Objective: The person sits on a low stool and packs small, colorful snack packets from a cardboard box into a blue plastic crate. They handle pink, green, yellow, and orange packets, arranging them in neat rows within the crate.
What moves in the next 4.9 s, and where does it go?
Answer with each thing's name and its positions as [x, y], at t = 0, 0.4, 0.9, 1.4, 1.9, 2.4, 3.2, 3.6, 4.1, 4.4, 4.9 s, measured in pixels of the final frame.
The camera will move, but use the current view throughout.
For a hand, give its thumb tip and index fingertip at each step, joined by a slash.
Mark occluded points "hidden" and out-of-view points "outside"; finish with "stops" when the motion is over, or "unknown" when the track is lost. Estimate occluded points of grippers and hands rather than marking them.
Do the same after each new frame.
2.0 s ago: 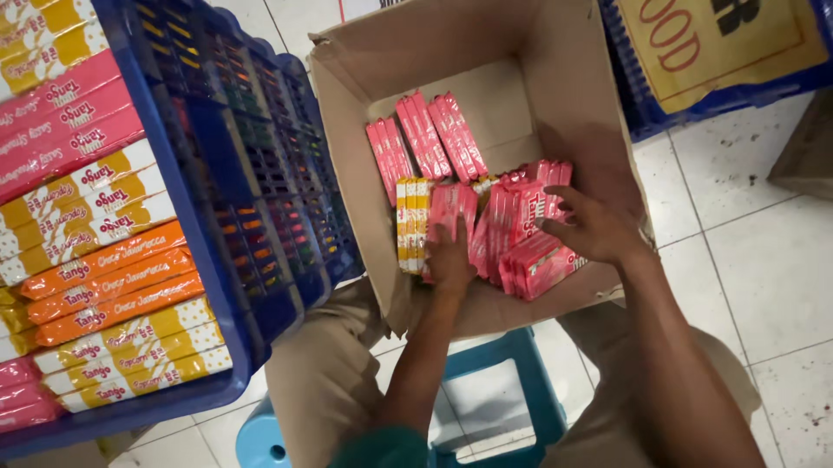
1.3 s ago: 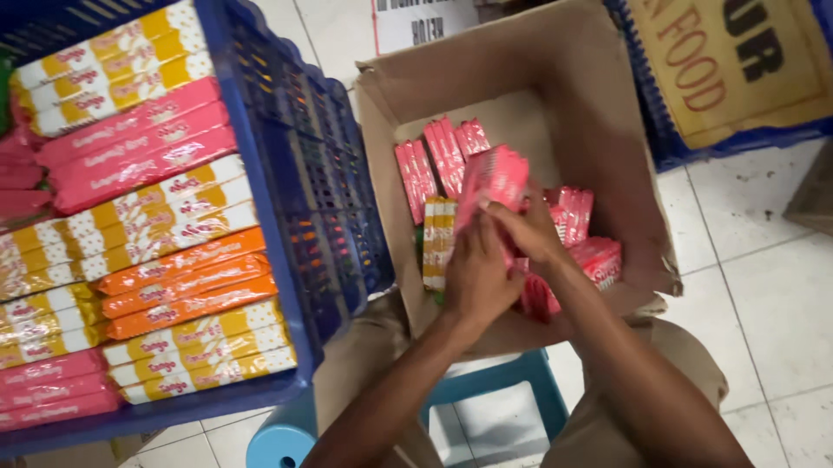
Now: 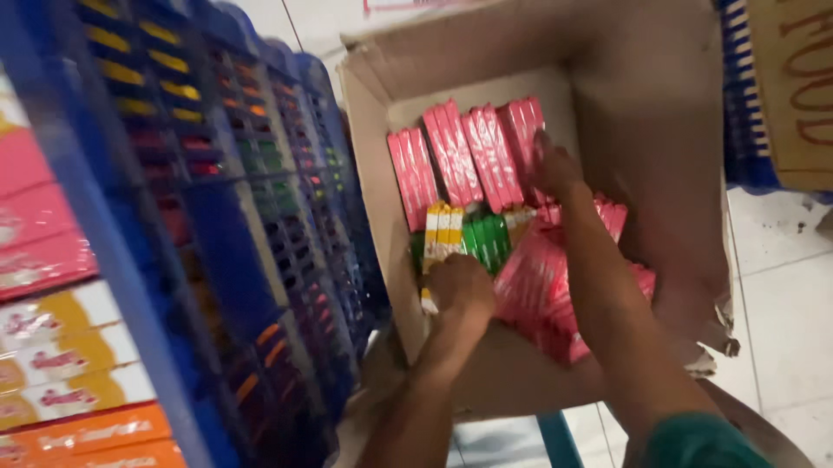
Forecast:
yellow and white wafer packet bundle: [442, 244] [442, 244] [442, 244] [448, 232] [453, 238] [584, 266] [569, 87] [550, 122] [560, 136] stops
left hand: [481, 277]/[464, 277] [497, 284]/[467, 262] [476, 272]/[461, 266] [481, 276]/[428, 233] [477, 264]/[436, 241] [635, 333]/[570, 246] [520, 273]/[511, 249] [531, 279]/[502, 240] [481, 279]/[465, 267] [483, 270]/[470, 254] [494, 273]/[475, 251]
right hand: [523, 177]/[542, 131] [518, 158]/[544, 117] [506, 175]/[515, 132] [568, 226]/[560, 183] [580, 275]/[585, 238] [610, 265]/[596, 227] [562, 119]/[604, 67] [534, 137]/[571, 114] [421, 126]/[424, 118] [430, 113]/[440, 108] [438, 166]/[449, 136]

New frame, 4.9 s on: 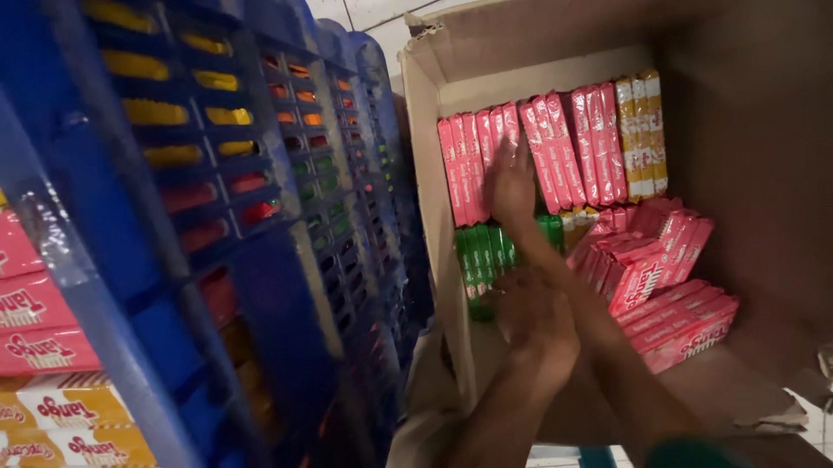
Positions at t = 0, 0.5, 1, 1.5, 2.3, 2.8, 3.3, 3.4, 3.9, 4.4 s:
pink wafer packet bundle: [597, 144] [597, 144] [597, 144] [597, 144] [597, 144] [595, 131] [573, 149] stops
yellow and white wafer packet bundle: [642, 137] [642, 137] [642, 137] [642, 137] [642, 137] [642, 137] [642, 137] [642, 137] [628, 130] [616, 142]
pink wafer packet bundle: [498, 149] [493, 161] [498, 167] stops
left hand: [551, 302]/[531, 273] [559, 303]/[535, 280] [581, 303]/[543, 263] [584, 309]/[546, 262] [589, 311]/[555, 274] [577, 305]/[542, 259] [578, 305]/[544, 261] [577, 303]/[543, 260] [577, 311]/[542, 266] [581, 308]/[553, 270]
right hand: [493, 166]/[509, 134] [476, 191]/[511, 153] [539, 171]/[576, 139] [519, 178]/[558, 154] [516, 179]/[558, 158] [569, 148]/[616, 147] [571, 166]/[601, 129] [569, 175]/[582, 157] [613, 159]/[648, 134] [600, 171]/[625, 149]

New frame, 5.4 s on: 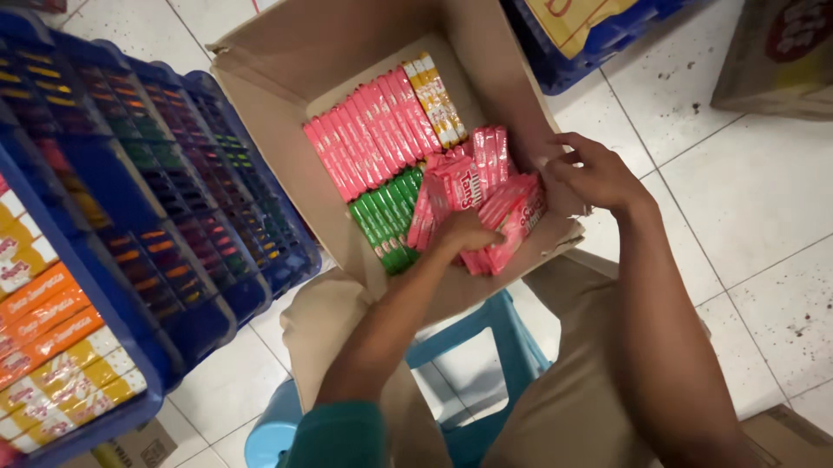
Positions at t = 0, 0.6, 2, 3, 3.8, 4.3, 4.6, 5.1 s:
pink wafer packet bundle: [510, 221] [431, 152] [441, 65] [451, 75] stops
pink wafer packet bundle: [456, 190] [456, 190] [456, 190] [447, 184] [455, 175] [444, 167] [434, 129] [332, 71]
left hand: [506, 242]/[476, 221] [469, 170]/[446, 159] [418, 183]/[389, 153] [470, 205]/[418, 170] [468, 195]/[430, 164] [427, 184]/[402, 147] [392, 159]/[365, 149] [351, 170]/[345, 166]
right hand: [554, 169]/[550, 142] [416, 142]/[465, 104] [447, 115]/[445, 78] [511, 173]/[522, 129] [500, 150]/[524, 130] [461, 192]/[453, 116] [442, 151]/[447, 95] [332, 72]/[317, 65]

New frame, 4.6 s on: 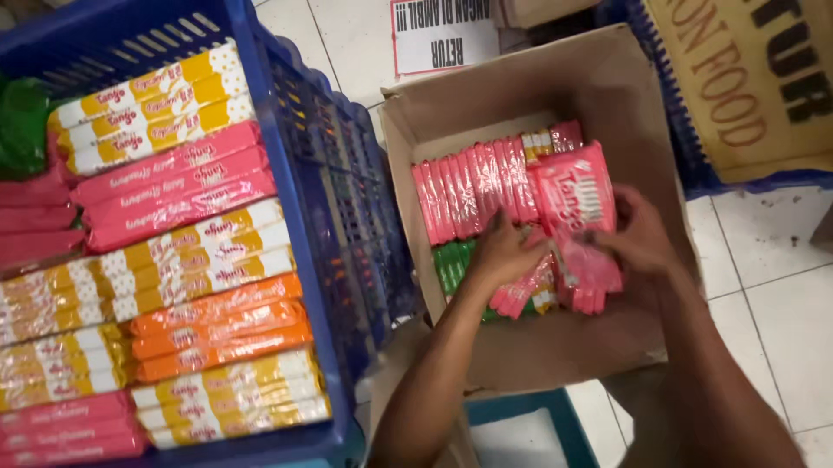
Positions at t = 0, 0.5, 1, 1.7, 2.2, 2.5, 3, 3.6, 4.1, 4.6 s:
pink wafer packet bundle: [577, 218] [468, 132] [446, 133] stops
pink wafer packet bundle: [519, 286] [519, 286] [519, 286] [519, 286] [519, 286] [535, 260] [533, 249] [545, 266] [558, 268] [535, 152]
left hand: [553, 245]/[514, 224] [489, 237]/[482, 231] [525, 270]/[482, 233] [498, 268]/[485, 244] [501, 272]/[493, 261] [523, 298]/[507, 270] [538, 288]/[516, 248] [562, 300]/[538, 284] [512, 300]/[493, 272] [522, 282]/[504, 257]
right hand: [584, 243]/[597, 191] [468, 133]/[458, 125] [448, 144]/[440, 130] [472, 137]/[492, 117] [539, 210]/[534, 196] [600, 289]/[594, 265] [604, 291]/[602, 261] [591, 277]/[600, 243] [548, 304]/[560, 261] [538, 190]/[553, 136]

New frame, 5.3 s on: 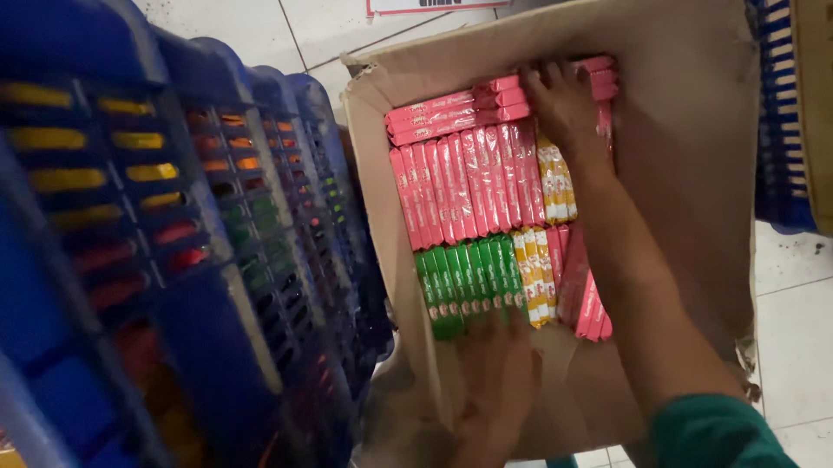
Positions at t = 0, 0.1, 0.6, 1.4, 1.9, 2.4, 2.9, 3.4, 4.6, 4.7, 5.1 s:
pink wafer packet bundle: [553, 88] [550, 86] [552, 78] [548, 80] [564, 76] [597, 76] [606, 80] stops
pink wafer packet bundle: [594, 299] [594, 299] [594, 299] [594, 299] [594, 299] [594, 299] [592, 270] [630, 317] [523, 76] [529, 81] [536, 79]
left hand: [536, 355]/[514, 317] [546, 357]/[518, 314] [548, 362]/[519, 324] [549, 363]/[522, 319] [547, 366]/[522, 324] [543, 366]/[528, 336] [543, 363]/[519, 327] [648, 384]/[563, 272] [542, 83]/[488, 61] [552, 79]/[499, 66] [561, 115]/[524, 66]
right hand: [535, 92]/[526, 66] [526, 92]/[524, 67] [561, 91]/[581, 55] [474, 113]/[465, 82] [498, 103]/[496, 84] [570, 115]/[591, 77] [570, 263]/[626, 231] [586, 330]/[671, 272] [645, 281]/[623, 246] [632, 277]/[613, 238] [623, 285]/[613, 240]

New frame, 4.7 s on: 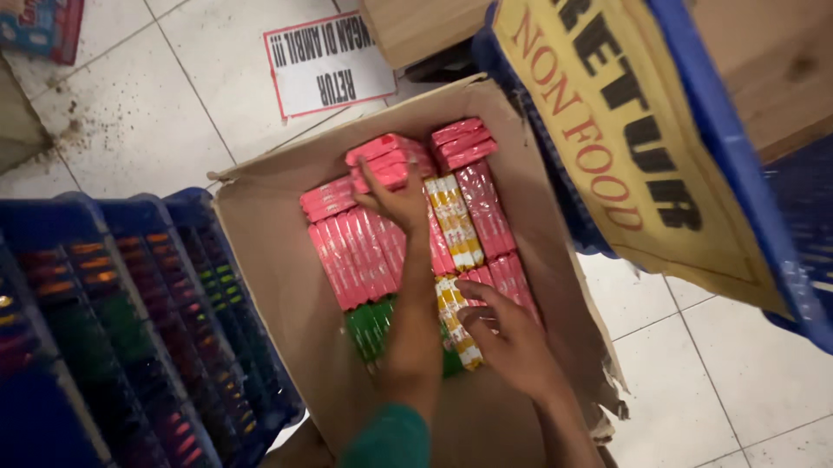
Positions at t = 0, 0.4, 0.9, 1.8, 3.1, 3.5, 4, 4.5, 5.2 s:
pink wafer packet bundle: [388, 162] [409, 155] [421, 154] stops
pink wafer packet bundle: hidden hidden outside outside outside outside hidden outside [333, 197]
left hand: [411, 157]/[362, 155] [441, 179]/[395, 148] [466, 374]/[426, 310] outside outside outside unknown
right hand: [469, 317]/[458, 284] [463, 325]/[454, 286] [492, 331]/[488, 299] outside outside outside outside outside [365, 205]/[340, 174]

